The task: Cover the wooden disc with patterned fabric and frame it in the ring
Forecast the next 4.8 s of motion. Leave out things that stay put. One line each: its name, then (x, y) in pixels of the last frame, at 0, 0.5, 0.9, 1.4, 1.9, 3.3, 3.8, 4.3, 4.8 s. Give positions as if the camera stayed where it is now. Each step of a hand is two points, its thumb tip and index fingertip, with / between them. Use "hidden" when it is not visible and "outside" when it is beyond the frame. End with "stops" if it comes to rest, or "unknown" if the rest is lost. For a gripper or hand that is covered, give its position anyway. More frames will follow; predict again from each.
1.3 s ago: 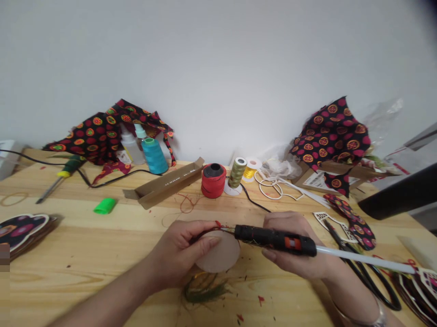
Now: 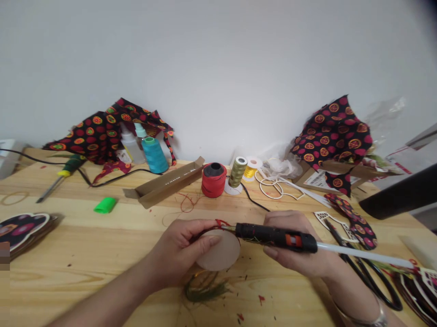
left hand: (220, 236)/(230, 229) (220, 238)/(232, 229) (221, 241)/(234, 236) (219, 234)/(230, 231) (220, 236)/(229, 234) (218, 234)/(225, 237) (218, 234)/(224, 239) (220, 235)/(231, 230) (220, 236)/(229, 231)
right hand: (263, 247)/(278, 253) (263, 252)/(278, 256) (267, 261)/(277, 260) (267, 242)/(282, 250) (268, 248)/(283, 250) (263, 243)/(279, 249) (262, 243)/(276, 250) (264, 246)/(277, 250) (260, 245)/(277, 252)

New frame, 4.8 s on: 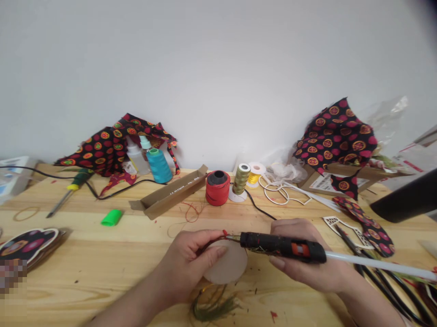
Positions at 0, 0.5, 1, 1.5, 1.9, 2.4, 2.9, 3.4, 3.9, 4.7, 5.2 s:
left hand: (227, 247)/(236, 241) (226, 246)/(235, 242) (224, 245)/(232, 241) (225, 244)/(233, 241) (226, 246)/(235, 238) (230, 252)/(241, 253) (226, 245)/(235, 240) (227, 247)/(236, 242) (226, 245)/(236, 239) (228, 249)/(240, 238) (226, 245)/(236, 241)

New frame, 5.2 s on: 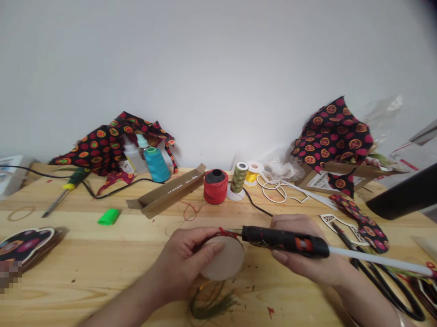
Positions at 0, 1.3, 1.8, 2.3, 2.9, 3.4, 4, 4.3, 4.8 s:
wooden disc with red cord and tassel: (221, 258) (222, 265) (226, 285) (228, 297) (224, 279) (220, 261) stops
black hot glue gun: (285, 241) (256, 248) stops
left hand: (223, 243)/(233, 239) (222, 246)/(232, 242) (227, 264)/(236, 254) (234, 274)/(244, 259) (227, 256)/(236, 245) (221, 239)/(228, 229) (223, 245)/(233, 232) stops
right hand: (272, 250)/(286, 257) (256, 223)/(243, 223) (240, 263)/(216, 238) (246, 234)/(242, 232) (265, 208)/(251, 203) (248, 252)/(226, 237) (246, 255)/(222, 237) (250, 247)/(228, 235) (250, 247)/(228, 235)

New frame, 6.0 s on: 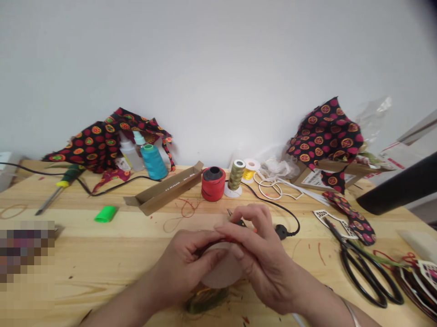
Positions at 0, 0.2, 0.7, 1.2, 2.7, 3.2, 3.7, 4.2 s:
left hand: (226, 249)/(241, 233) (224, 247)/(238, 241) (223, 241)/(234, 230) (222, 242)/(233, 229) (221, 246)/(236, 230) (224, 248)/(243, 235) (222, 248)/(240, 236) (225, 248)/(240, 237)
right hand: (238, 245)/(216, 230) (251, 222)/(239, 217) (239, 238)/(226, 235) (235, 236)/(223, 235) (235, 231)/(229, 238) (243, 242)/(226, 239) (248, 229)/(235, 219) (230, 232)/(233, 239)

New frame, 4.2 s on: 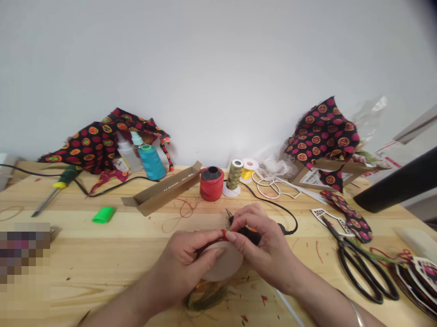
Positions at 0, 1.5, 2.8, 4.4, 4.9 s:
wooden disc with red cord and tassel: (221, 260) (220, 258) (208, 296) (228, 285) (228, 257)
black hot glue gun: (247, 235) (247, 235) (260, 221) (260, 217) (260, 217)
left hand: (223, 248)/(239, 236) (221, 246)/(226, 243) (211, 266)/(210, 248) unknown
right hand: (228, 231)/(231, 238) (234, 224)/(231, 233) (259, 230)/(251, 215) (225, 287)/(226, 245) (231, 249)/(231, 225)

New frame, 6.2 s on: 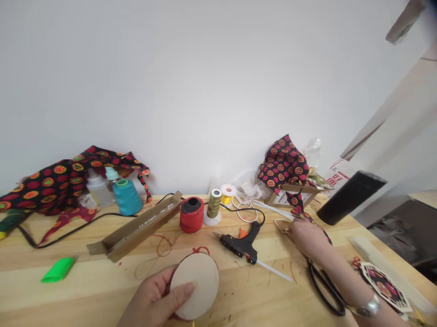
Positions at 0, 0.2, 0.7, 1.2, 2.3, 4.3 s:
wooden disc with red cord and tassel: (195, 286) (195, 287) (191, 281) (190, 276) outside hidden
thin wooden ring: (285, 227) (278, 221) (274, 221) (281, 234) (215, 300) (223, 292)
left hand: (197, 277)/(201, 262) (197, 277)/(202, 262) (194, 274)/(199, 259) (193, 269)/(196, 252) outside/(213, 323) unknown
right hand: (290, 228)/(288, 235) (275, 220)/(269, 223) (272, 228)/(273, 233) (293, 234)/(294, 245) outside/(216, 323) (231, 309)/(230, 322)

